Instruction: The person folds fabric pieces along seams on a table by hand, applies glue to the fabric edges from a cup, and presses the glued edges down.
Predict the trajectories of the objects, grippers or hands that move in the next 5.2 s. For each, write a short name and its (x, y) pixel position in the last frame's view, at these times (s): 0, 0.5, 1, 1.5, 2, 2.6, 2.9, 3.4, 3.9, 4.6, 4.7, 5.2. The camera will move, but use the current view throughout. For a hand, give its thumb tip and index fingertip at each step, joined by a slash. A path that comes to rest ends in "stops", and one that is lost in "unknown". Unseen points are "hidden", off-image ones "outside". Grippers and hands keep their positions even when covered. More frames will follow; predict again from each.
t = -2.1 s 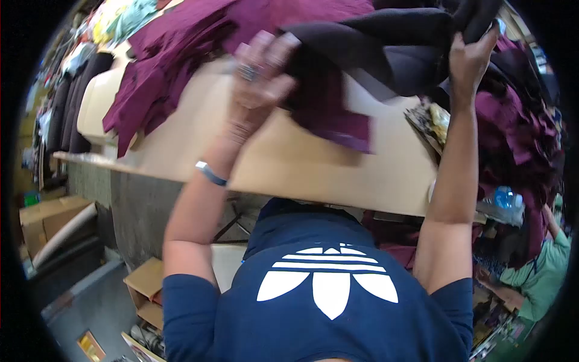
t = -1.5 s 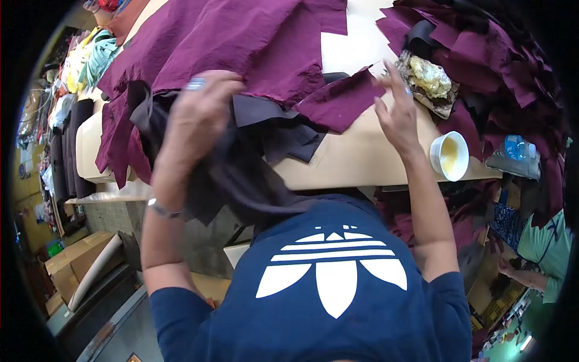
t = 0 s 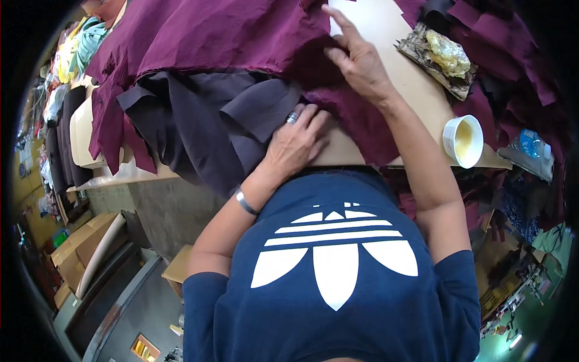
maroon garment piece with dark grey lining: (240, 68) (250, 55) (264, 47) (264, 36) (264, 35) (256, 46) (264, 45) (265, 42) (268, 47) (272, 54) (273, 54) (279, 53)
left hand: (319, 135)/(325, 119) (232, 98)/(231, 102) (311, 90)/(311, 75) (293, 24)/(325, 15) (304, 44)/(303, 23) (276, 65)/(271, 47) (282, 59)/(279, 40) (289, 51)/(289, 32) (321, 109)/(327, 97) (326, 122)/(343, 110) (325, 124)/(343, 111) (323, 125)/(347, 114)
right hand: (329, 52)/(326, 7) (342, 30)/outside (317, 21)/outside (322, 18)/outside outside (347, 32)/(370, 3) (352, 31)/(366, 1) (358, 34)/(358, 2) (361, 55)/(381, 23) (373, 95)/(388, 63) (373, 99)/(388, 68) (376, 104)/(386, 76)

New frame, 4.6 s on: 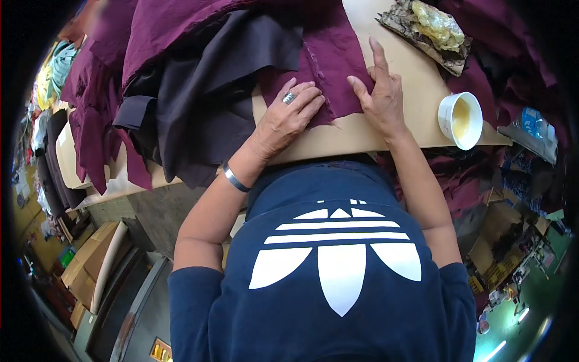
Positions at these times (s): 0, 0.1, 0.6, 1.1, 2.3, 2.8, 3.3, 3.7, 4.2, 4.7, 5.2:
maroon garment piece with dark grey lining: (237, 45) (238, 45) (244, 43) (248, 41) (253, 40) (259, 40) (260, 40) (261, 41) (260, 27) stops
left hand: (306, 111)/(323, 96) (305, 113)/(324, 97) (304, 115)/(329, 100) (302, 108)/(325, 94) (306, 96)/(330, 82) (310, 97)/(336, 87) (304, 79)/(330, 64) (311, 91)/(336, 80) (302, 59)/(317, 42) (302, 74)/(325, 59) (299, 70)/(318, 52)
right hand: (356, 76)/(370, 40) (357, 81)/(370, 45) (361, 86)/(369, 54) (364, 75)/(369, 38) (356, 49)/(369, 12) (359, 49)/(369, 16) (361, 40)/(367, 5) (362, 41)/(368, 8) (352, 16)/outside (347, 31)/outside (348, 9)/outside

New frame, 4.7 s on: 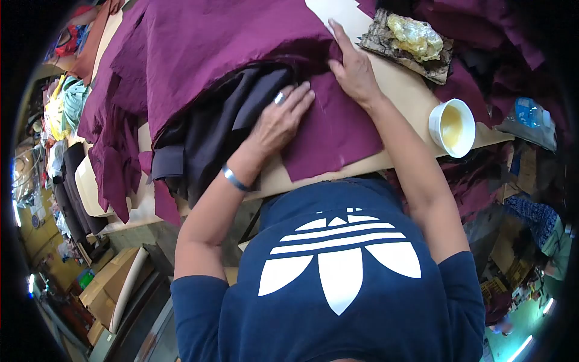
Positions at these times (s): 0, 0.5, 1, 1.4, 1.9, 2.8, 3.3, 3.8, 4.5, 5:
left hand: (294, 110)/(312, 94) (291, 106)/(305, 88) (290, 104)/(307, 86) (287, 99)/(305, 81) (284, 86)/(302, 76) (298, 39)/(302, 32) (295, 86)/(310, 70) (294, 86)/(311, 69) (287, 48)/(298, 37) (299, 31)/(301, 26)
right hand: (329, 62)/(333, 21) (326, 40)/(329, 3) (332, 44)/(339, 12) (327, 49)/(336, 9) (319, 99)/(306, 74) (320, 104)/(305, 82) (330, 48)/(354, 14) (330, 44)/(334, 7) (316, 96)/(301, 75) (311, 94)/(300, 60)

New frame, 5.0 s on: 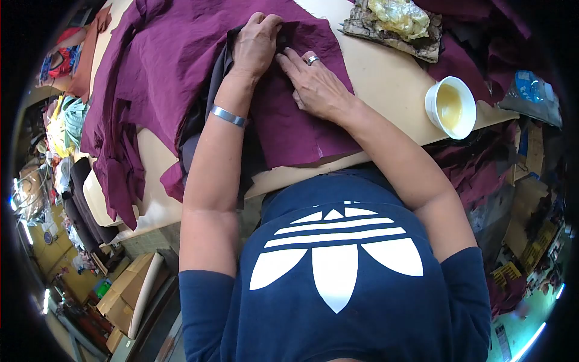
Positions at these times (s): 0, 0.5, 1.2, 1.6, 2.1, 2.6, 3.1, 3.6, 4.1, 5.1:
maroon garment piece with dark grey lining: (231, 65) (227, 60) (227, 57) (237, 46) (235, 51) (222, 68) (225, 68) (228, 70) (225, 69) (224, 57)
left hand: (278, 26)/(280, 20) (284, 43)/(279, 19) (284, 43)/(282, 23) (282, 43)/(282, 24) (282, 43)/(280, 24) (278, 41)/(283, 25) (279, 35)/(287, 25) (280, 36)/(288, 24) (276, 37)/(282, 25) (274, 38)/(283, 25)
right hand: (298, 87)/(281, 54) (296, 83)/(278, 62) (327, 172)/(313, 162) (446, 136)/(455, 111) (451, 139)/(463, 119) (327, 82)/(311, 72) (302, 57)/(286, 46) (312, 74)/(292, 65) (314, 97)/(295, 87) (453, 143)/(464, 118)

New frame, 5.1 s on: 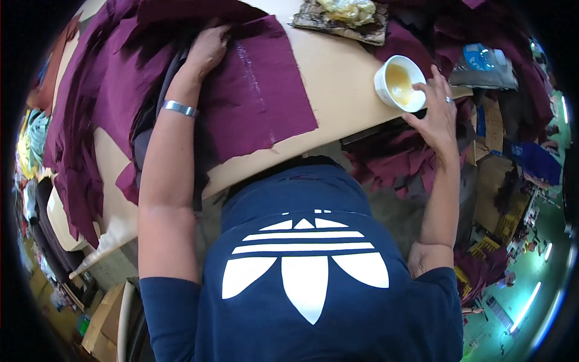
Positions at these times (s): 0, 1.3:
maroon garment piece with dark grey lining: (179, 56) (169, 79)
right hand: (407, 117)/(415, 91) (280, 140)/(263, 128)

